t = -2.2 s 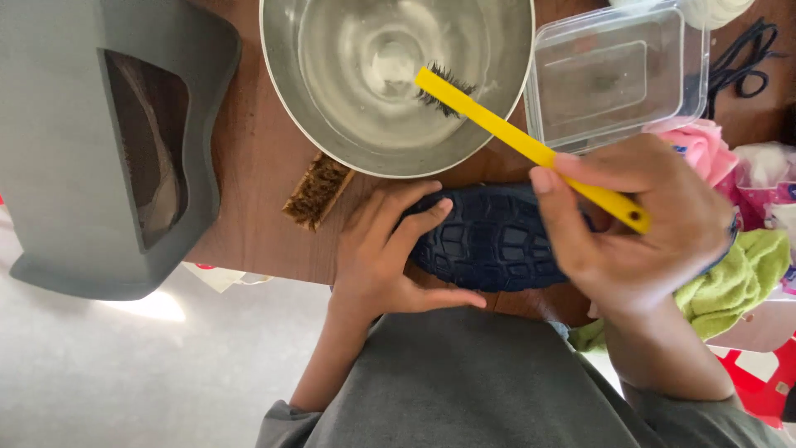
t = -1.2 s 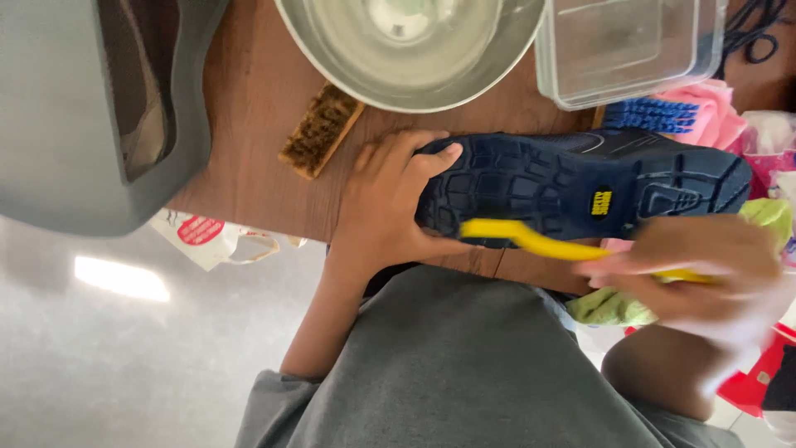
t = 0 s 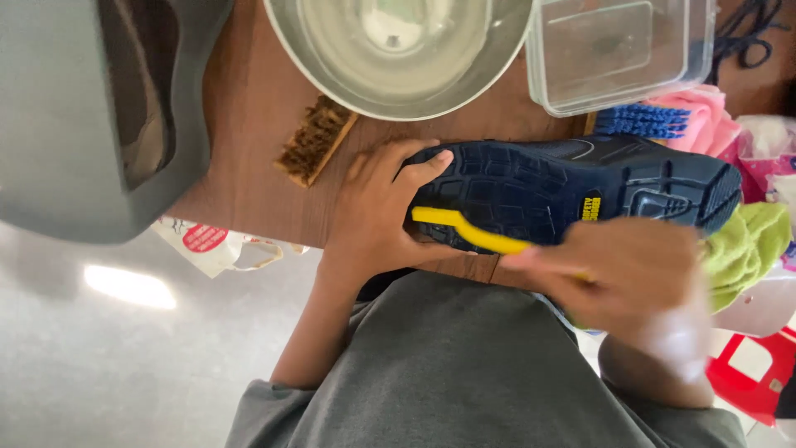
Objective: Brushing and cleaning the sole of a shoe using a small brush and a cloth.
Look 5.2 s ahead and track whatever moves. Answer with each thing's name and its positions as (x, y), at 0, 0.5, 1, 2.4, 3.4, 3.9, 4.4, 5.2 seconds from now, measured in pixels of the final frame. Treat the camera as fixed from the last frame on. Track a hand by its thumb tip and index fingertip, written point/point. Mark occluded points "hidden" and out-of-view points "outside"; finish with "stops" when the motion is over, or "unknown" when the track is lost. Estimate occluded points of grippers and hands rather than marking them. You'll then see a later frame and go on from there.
yellow long-handled brush: (512, 248) (540, 247) (558, 273) (617, 214) (570, 207) (581, 223) (649, 205) (721, 185)
navy blue safety shoe: (570, 195) (570, 194) (571, 192) (567, 192) (562, 190) (567, 192) (573, 193) (576, 219)
left hand: (469, 250)/(447, 156) (471, 248)/(450, 153) (466, 249)/(448, 152) (470, 243)/(447, 153) (470, 246)/(446, 154) (467, 249)/(446, 152) (466, 246)/(445, 156) (525, 248)/(547, 194)
right hand: (516, 258)/(512, 261) (527, 274)/(537, 269) (518, 283)/(509, 288) (682, 201)/(652, 185) (594, 172)/(574, 189) (616, 200)/(598, 209) (727, 173)/(697, 177) outside/(767, 246)

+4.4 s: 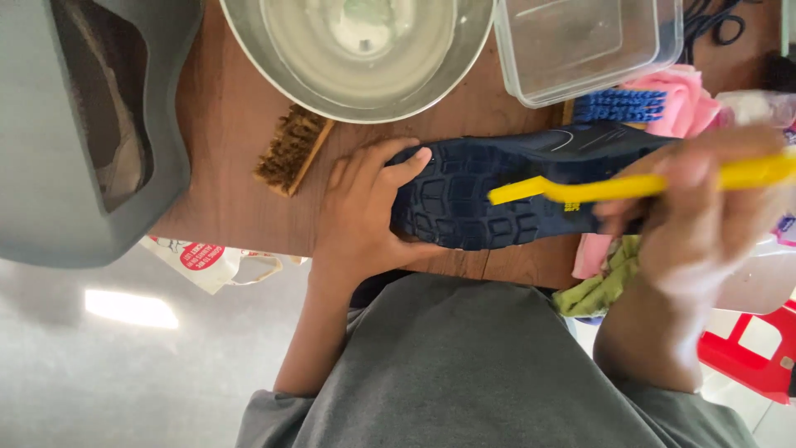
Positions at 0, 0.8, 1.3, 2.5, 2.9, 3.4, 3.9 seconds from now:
yellow long-handled brush: (628, 187) (705, 162) (643, 135) (470, 58) (528, 89) (725, 124) (736, 185)
navy blue safety shoe: (555, 182) (560, 208) (540, 198) (507, 165) (523, 177) (548, 196) (541, 200)
left hand: (454, 243)/(424, 153) (513, 240)/(528, 184) (460, 253)/(471, 152) (479, 229)/(455, 137) (484, 243)/(453, 167) (579, 242)/(580, 159) (549, 240)/(572, 155)
right hand: (701, 148)/(674, 155) (789, 211)/(757, 220) (678, 207)/(664, 178) (492, 110)/(476, 74) (587, 116)/(548, 105) outside/(759, 106) (760, 139)/outside

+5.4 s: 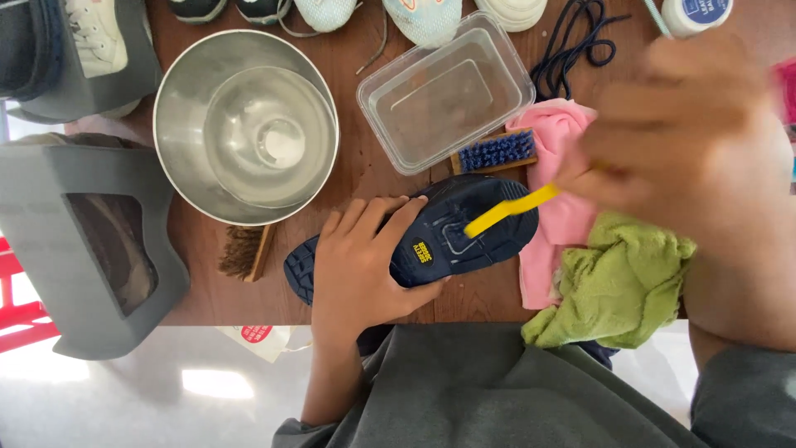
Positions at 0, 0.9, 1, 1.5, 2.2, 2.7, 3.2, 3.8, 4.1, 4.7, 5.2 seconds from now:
yellow long-handled brush: (547, 193) (559, 193) (523, 224) (560, 188) (541, 229) (529, 242) (558, 212) (567, 213) (579, 208) (558, 205) (538, 217)
right hand: (552, 113)/(615, 166) (553, 128)/(631, 170) (528, 151)/(587, 187) (548, 154)/(580, 175) (543, 161)/(597, 206) (536, 215)/(557, 221) (569, 160)/(621, 192) (600, 125)/(647, 148) (554, 157)/(633, 185) (558, 137)/(627, 188) (554, 162)/(626, 188)

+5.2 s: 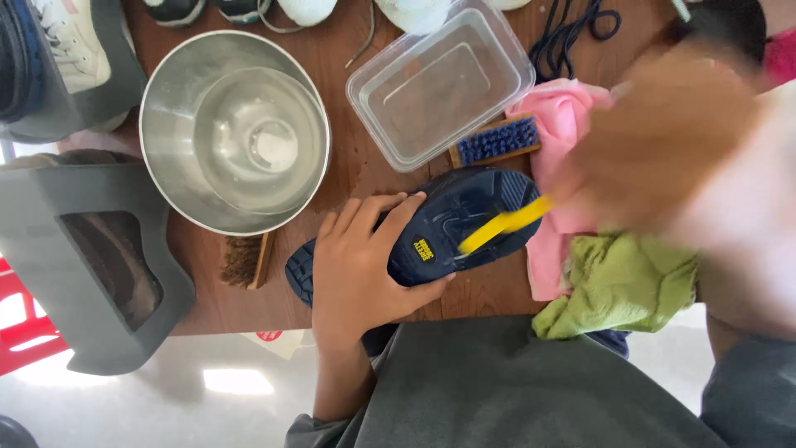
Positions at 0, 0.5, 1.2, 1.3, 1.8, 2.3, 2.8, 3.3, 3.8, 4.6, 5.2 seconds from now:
yellow long-handled brush: (541, 207) (533, 212) (527, 206) (549, 190) (495, 227) (537, 184) (558, 150) (273, 134) (294, 141) (296, 139) (425, 107)
navy blue safety shoe: (418, 236) (419, 234) (420, 235) (421, 236) (420, 237) (418, 235) (395, 248) (372, 245) (366, 240) (363, 242) (406, 235)
left hand: (452, 268)/(422, 196) (452, 266)/(421, 196) (454, 266)/(423, 200) (455, 267)/(423, 201) (453, 268)/(423, 199) (455, 268)/(423, 198) (410, 284)/(369, 221) (393, 287)/(353, 212) (383, 280)/(353, 208) (380, 285)/(354, 207) (417, 276)/(397, 210)
right hand: (556, 147)/(636, 170) (540, 144)/(597, 186) (539, 127)/(594, 191) (551, 97)/(629, 178) (508, 154)/(552, 192) (531, 96)/(621, 160) (577, 171)/(606, 150) (318, 138)/(301, 126) (310, 141)/(307, 134) (311, 140)/(328, 130) (466, 51)/(439, 64)

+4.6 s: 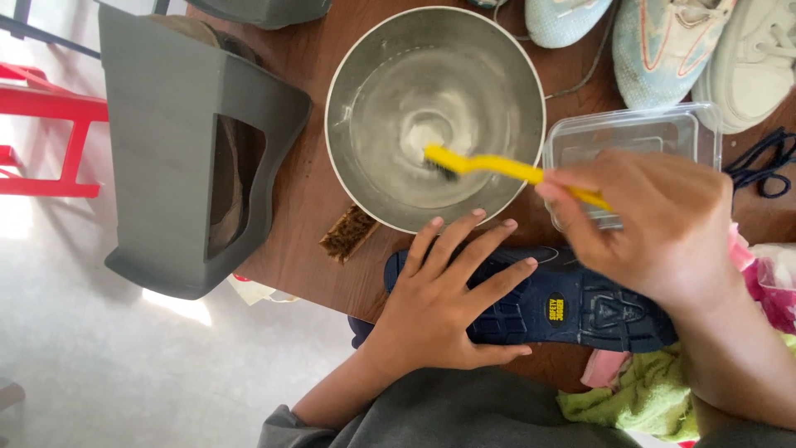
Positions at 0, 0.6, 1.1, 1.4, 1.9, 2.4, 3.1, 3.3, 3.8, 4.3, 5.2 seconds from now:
yellow long-handled brush: (520, 171) (707, 227) (729, 315) (704, 308) (695, 281) (646, 309) (749, 302) (709, 324) (704, 312) (728, 294) (715, 304)
navy blue safety shoe: (532, 299) (558, 304) (553, 300) (557, 302) (560, 302) stops
left hand: (537, 350)/(536, 261) (550, 345)/(563, 278) (582, 339)/(573, 269) (593, 342)/(575, 268) (596, 346)/(574, 268) (600, 348)/(575, 268) stops
right hand: (544, 183)/(561, 181) (789, 206)/(761, 205) (789, 245)/outside (754, 230)/(785, 302) (747, 227)/(753, 285) (692, 243)/(699, 297) (745, 259)/(768, 288) (745, 254)/(777, 318) (735, 242)/(764, 296) (751, 236)/(764, 272) (739, 253)/(757, 295)

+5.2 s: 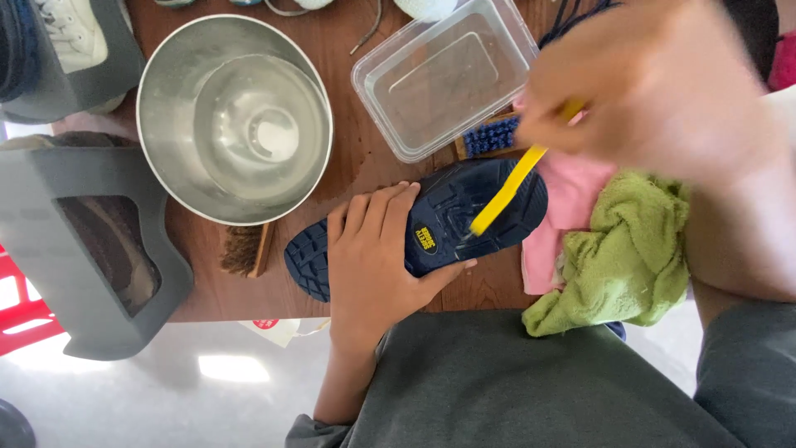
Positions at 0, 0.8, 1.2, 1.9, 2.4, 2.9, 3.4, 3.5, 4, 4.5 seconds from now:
yellow long-handled brush: (525, 165) (517, 194) (515, 201) (491, 208) (458, 227) (429, 209) (422, 230) (424, 194) (399, 232) (431, 174)
left hand: (474, 259)/(417, 190) (471, 258)/(415, 189) (471, 257)/(415, 189) (457, 264)/(414, 190) (449, 260)/(411, 188) (434, 269)/(405, 197) (432, 270)/(402, 197) (430, 267)/(399, 196) (436, 265)/(391, 201) (438, 266)/(398, 199)
right hand: (517, 107)/(553, 138) (583, 160)/(613, 172) (548, 147)/(609, 167) (500, 124)/(549, 181) (423, 162)/(469, 188) (398, 139)/(445, 170) (379, 147)/(447, 174) (383, 130)/(444, 154) (364, 141)/(415, 171) (396, 110)/(453, 135)

